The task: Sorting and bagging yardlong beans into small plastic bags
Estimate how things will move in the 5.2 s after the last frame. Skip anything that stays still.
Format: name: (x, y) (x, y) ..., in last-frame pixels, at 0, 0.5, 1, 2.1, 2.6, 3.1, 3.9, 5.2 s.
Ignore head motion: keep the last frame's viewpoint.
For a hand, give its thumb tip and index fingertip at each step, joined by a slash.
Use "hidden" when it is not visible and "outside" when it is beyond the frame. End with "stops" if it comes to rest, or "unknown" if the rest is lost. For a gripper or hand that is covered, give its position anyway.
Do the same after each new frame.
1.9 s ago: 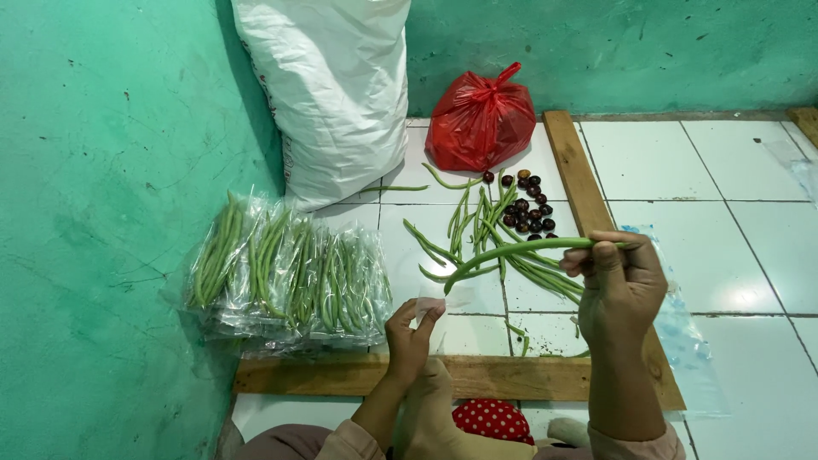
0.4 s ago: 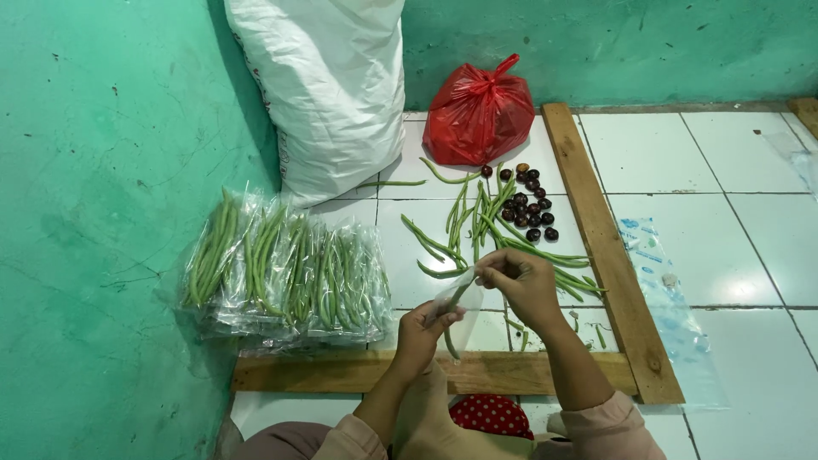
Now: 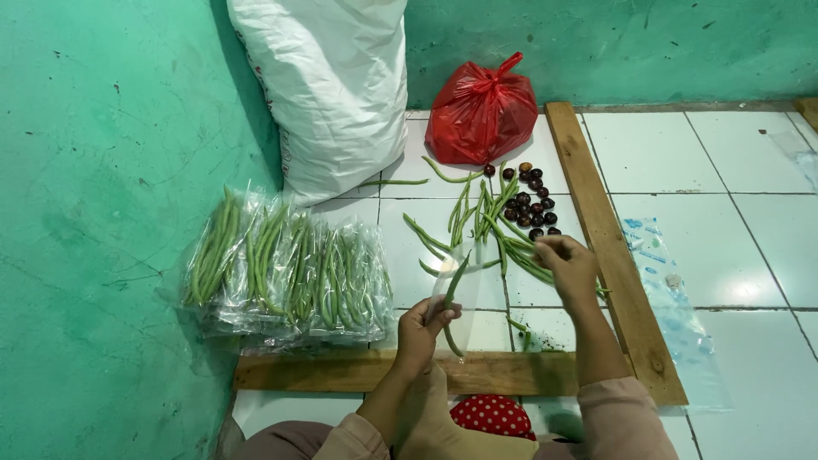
small clear plastic bag: (454, 307) (457, 302) (463, 305) (455, 301) (462, 297) (464, 308) (481, 340) (474, 328)
long green bean: (449, 303) (454, 300) (462, 304) (451, 305) (454, 306) (459, 309) (465, 349) (458, 339)
pair of long green beans: (529, 264) (529, 264) (529, 274) (589, 255) (597, 313) (597, 359) (532, 381) (540, 357)
left hand: (453, 311)/(452, 298) (457, 312)/(458, 300) (464, 318)/(465, 304) (452, 321)/(453, 309) (451, 324)/(450, 307) (453, 325)/(452, 313) (474, 357)/(480, 329) (465, 344)/(468, 321)
right hand: (537, 246)/(539, 240) (561, 301)/(565, 280) (548, 306)/(556, 299) (625, 248)/(625, 232) (645, 262)/(639, 256) (629, 292)/(621, 278) (541, 304)/(533, 295) (592, 271)/(591, 263)

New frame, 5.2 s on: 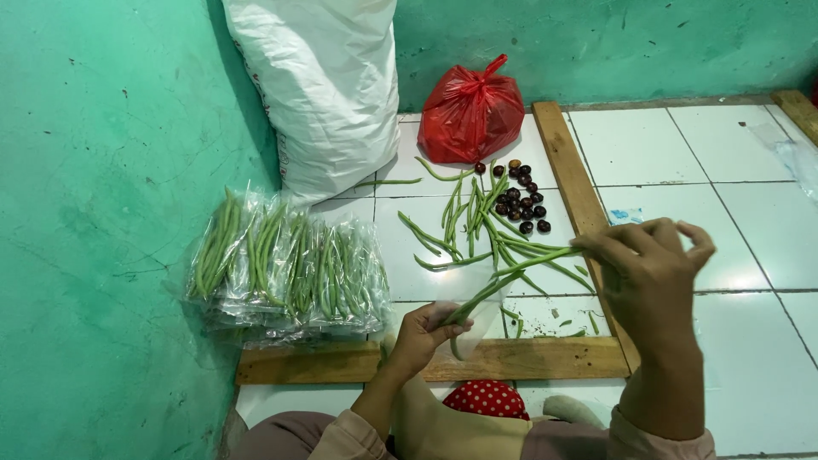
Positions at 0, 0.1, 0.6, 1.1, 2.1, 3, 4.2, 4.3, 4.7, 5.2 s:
small clear plastic bag: (470, 314) (470, 314) (467, 308) (468, 314) (460, 309) (439, 293) (444, 291) (444, 290) (449, 294) (467, 305)
long green bean: (455, 326) (455, 326) (454, 327) (456, 328) (456, 319) (437, 303) (444, 300) (444, 299) (448, 300) hidden
pair of long green beans: (506, 276) (496, 289) (477, 286) (465, 300) (451, 310) (427, 287) (438, 291) (438, 291) (443, 295) (454, 307)
long green bean: hidden hidden hidden hidden hidden (517, 267) (526, 247) (528, 233) (536, 219) (502, 277)
left hand: (463, 330)/(464, 308) (464, 331)/(466, 310) (469, 329)/(467, 306) (472, 330)/(472, 312) (443, 303)/(459, 294) (439, 304)/(435, 290) (451, 309)/(448, 294) (452, 310)/(449, 295) (457, 311)/(454, 297) (464, 321)/(462, 302)
right hand: (577, 250)/(575, 243) (567, 258)/(555, 252) (508, 264)/(505, 242) (481, 274)/(475, 264) (475, 285)/(479, 281) (525, 305)/(522, 288) (554, 258)/(555, 255) (560, 247)/(561, 241) (596, 222)/(591, 221) (555, 257)/(553, 256)

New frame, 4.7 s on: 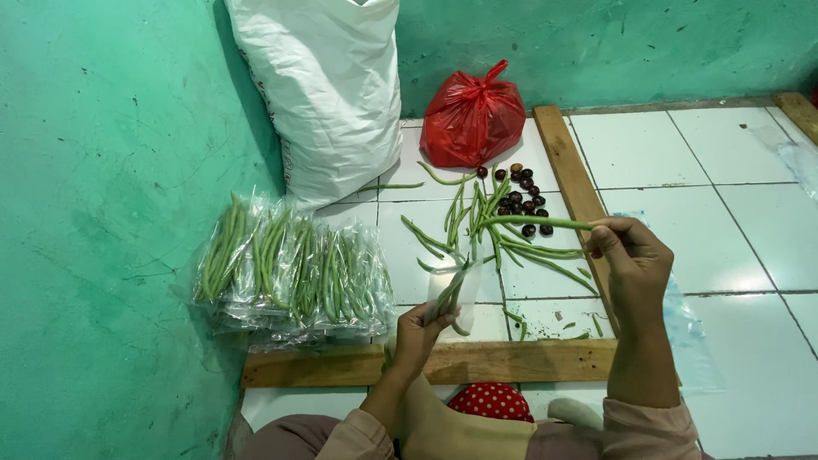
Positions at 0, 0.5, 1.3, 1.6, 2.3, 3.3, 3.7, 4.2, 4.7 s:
small clear plastic bag: (451, 296) (469, 307) (469, 328) (469, 326) (468, 324) (417, 329) (389, 316) (346, 280) (338, 273)
pair of long green beans: (445, 298) (456, 310) (459, 324) (459, 323) (456, 323) hidden hidden hidden hidden
long green bean: (537, 221) (503, 279) (470, 329) (468, 330) (465, 329) hidden hidden hidden hidden
left hand: (460, 313)/(456, 299) (466, 324)/(464, 305) (459, 318)/(475, 315) (459, 317)/(475, 315) (454, 317)/(469, 312) (418, 374)/(423, 362) (380, 370)/(378, 353) (329, 322)/(326, 315) (326, 320)/(323, 315)
right hand: (596, 223)/(591, 222) (556, 258)/(554, 258) (498, 280)/(493, 278) (496, 300)/(491, 291) (526, 252)/(523, 265) (410, 337)/(406, 292) (375, 320)/(370, 301) (326, 263)/(336, 243) (320, 273)/(322, 238)

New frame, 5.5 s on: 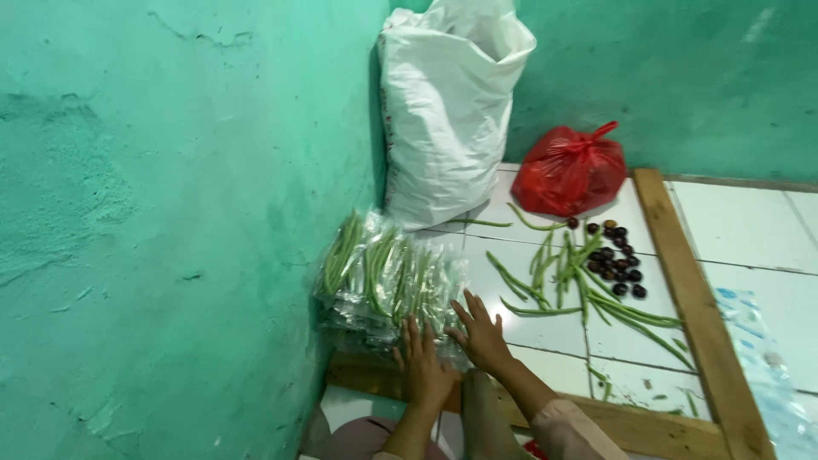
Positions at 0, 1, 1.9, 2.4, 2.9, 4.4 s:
small clear plastic bag: hidden hidden hidden hidden (805, 414) (546, 384)
left hand: (442, 360)/(426, 320) (651, 459)/(680, 449) outside outside (769, 443)/(755, 448) (581, 399)/(607, 425)
right hand: (446, 329)/(452, 301) outside outside outside outside outside/(584, 411)

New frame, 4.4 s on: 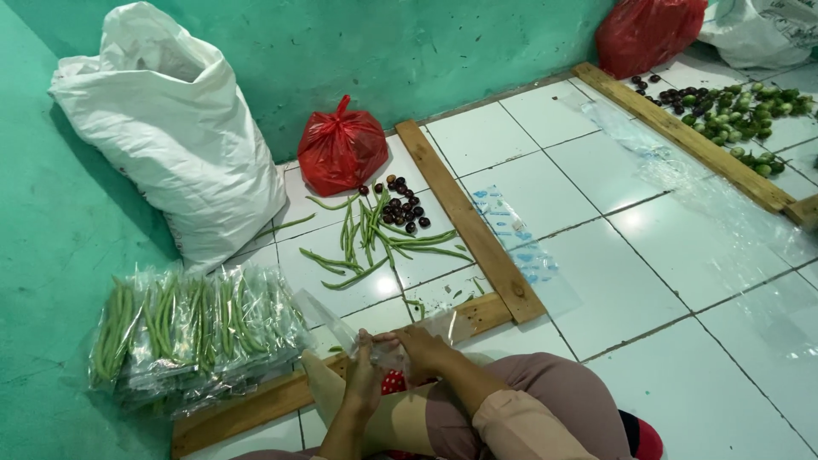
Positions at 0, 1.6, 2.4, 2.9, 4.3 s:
small clear plastic bag: (343, 332) (347, 361) (317, 354) (321, 351) (342, 354)
small clear plastic bag: (438, 327) (553, 275) (562, 283) stops
left hand: (363, 329)/(391, 336) (350, 369)/(342, 360) (338, 357)/(337, 349) (317, 345)/(286, 345) (365, 357)/(348, 345)
right hand: (407, 379)/(390, 334) (566, 292)/(572, 298) (352, 397)/(319, 372) (360, 337)/(351, 334) (344, 353)/(362, 348)

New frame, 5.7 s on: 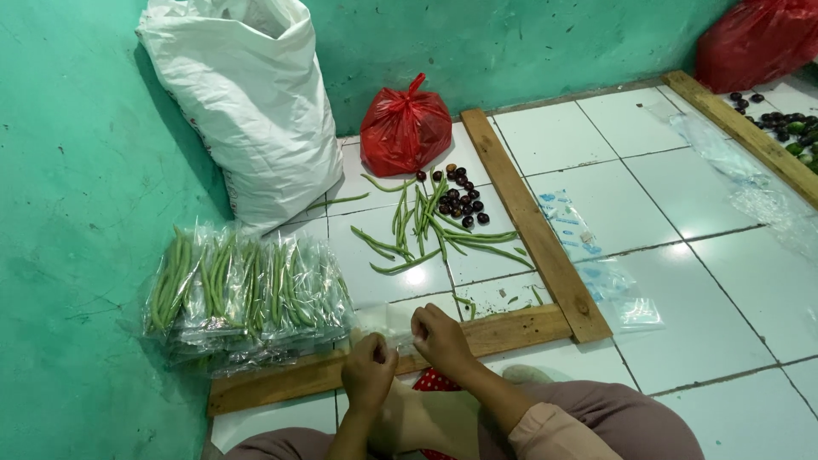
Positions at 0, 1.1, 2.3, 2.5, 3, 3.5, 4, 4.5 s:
small clear plastic bag: (389, 330) (398, 345) (390, 310) (391, 312) (392, 312) (383, 306) stops
left hand: (388, 353)/(384, 359) (422, 360)/(415, 344) (408, 339)/(384, 288) (403, 323)/(389, 300) (407, 321)/(397, 301) (389, 306)/(381, 294) (390, 307)/(385, 295) (389, 307)/(386, 298)
right hand: (417, 342)/(418, 335) (423, 327)/(414, 313) (411, 306)/(391, 296) (411, 305)/(393, 299) (410, 310)/(389, 300) (448, 266)/(448, 264) (495, 268)/(497, 260) (488, 261)/(481, 238)

